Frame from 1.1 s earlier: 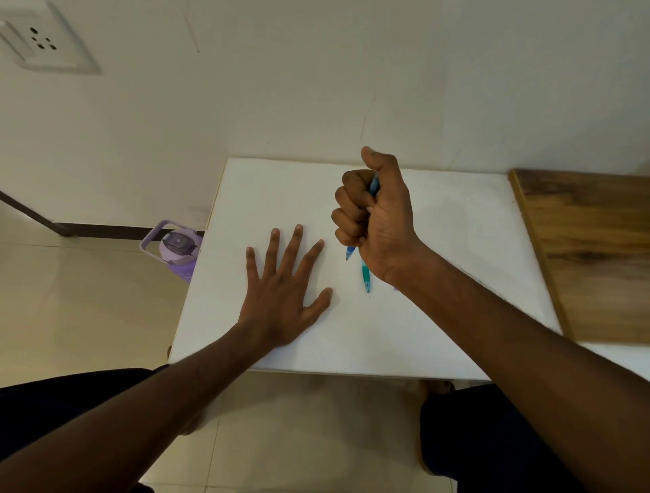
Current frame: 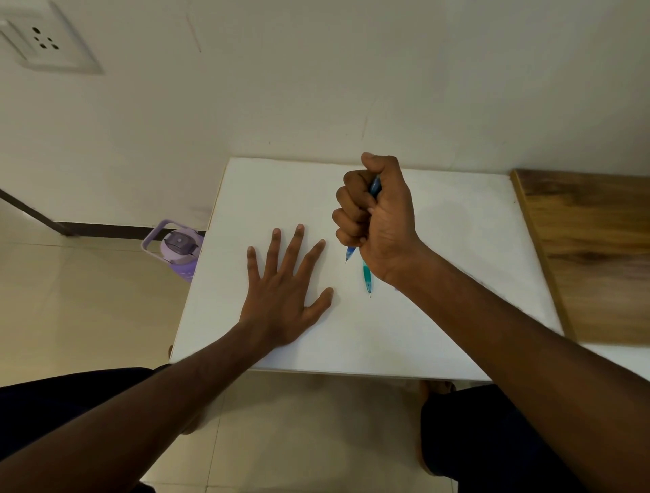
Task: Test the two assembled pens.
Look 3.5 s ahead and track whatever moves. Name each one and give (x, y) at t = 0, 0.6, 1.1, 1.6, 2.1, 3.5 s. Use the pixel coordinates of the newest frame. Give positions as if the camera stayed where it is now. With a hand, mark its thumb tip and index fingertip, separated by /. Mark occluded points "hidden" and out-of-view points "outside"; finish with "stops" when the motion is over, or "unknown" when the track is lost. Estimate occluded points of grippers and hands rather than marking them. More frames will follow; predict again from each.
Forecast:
blue pen: (366, 210) (367, 209) (387, 197) (392, 210) (358, 226) (341, 268)
left hand: (332, 287)/(318, 239) (333, 287)/(319, 239) (298, 226)/(325, 235) (301, 225)/(364, 250) (356, 241)/(354, 253) (323, 274)/(309, 275)
right hand: (363, 161)/(373, 208) (364, 161)/(374, 209) (400, 166)/(396, 174) (404, 188)/(401, 189) (357, 198)/(346, 199) (345, 236)/(362, 239)

